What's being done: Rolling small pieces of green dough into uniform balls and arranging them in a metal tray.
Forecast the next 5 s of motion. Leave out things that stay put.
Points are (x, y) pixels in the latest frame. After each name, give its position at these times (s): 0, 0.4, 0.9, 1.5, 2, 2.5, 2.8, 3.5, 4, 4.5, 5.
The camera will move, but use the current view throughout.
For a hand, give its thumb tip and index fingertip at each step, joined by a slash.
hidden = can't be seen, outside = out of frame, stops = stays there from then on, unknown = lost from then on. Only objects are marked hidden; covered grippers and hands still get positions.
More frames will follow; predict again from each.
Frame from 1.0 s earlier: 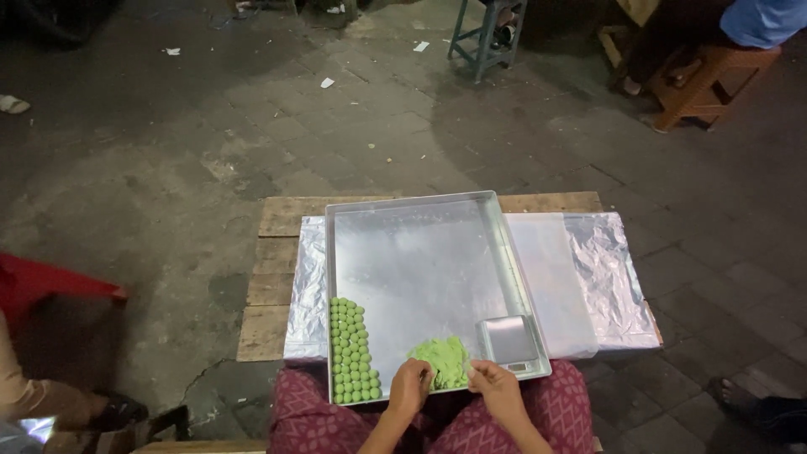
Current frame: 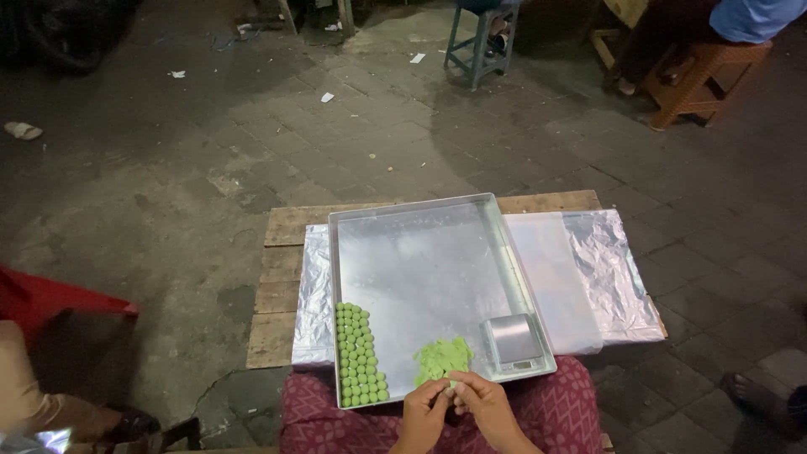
left hand: (449, 395)/(455, 383) (452, 400)/(459, 402) (447, 390)/(455, 399) (445, 401)/(442, 376) (441, 384)/(445, 388) (445, 389)/(455, 374) (440, 384)/(445, 372) (450, 391)/(462, 376) (451, 395)/(467, 390) (445, 383)/(456, 394) (455, 398)/(467, 402)
right hand: (458, 389)/(449, 379) (454, 406)/(467, 402) (453, 394)/(461, 393) (450, 402)/(451, 397) (454, 397)/(448, 387) (450, 400)/(446, 394) (450, 400)/(445, 388) (458, 390)/(455, 385) (455, 404)/(455, 396) (455, 398)/(451, 382) (454, 411)/(457, 396)

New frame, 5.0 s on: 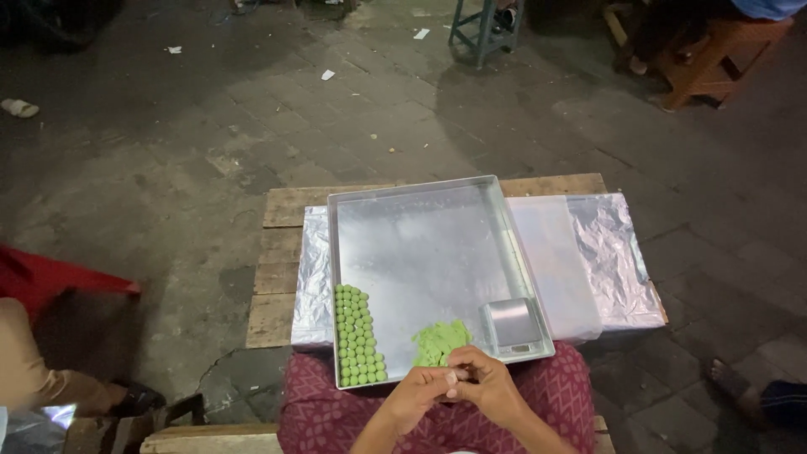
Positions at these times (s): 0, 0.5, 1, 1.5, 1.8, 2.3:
left hand: (452, 382)/(463, 386) (444, 367)/(457, 376) (450, 373)/(469, 379) (448, 372)/(458, 389) (452, 376)/(466, 388) (445, 374)/(462, 385)

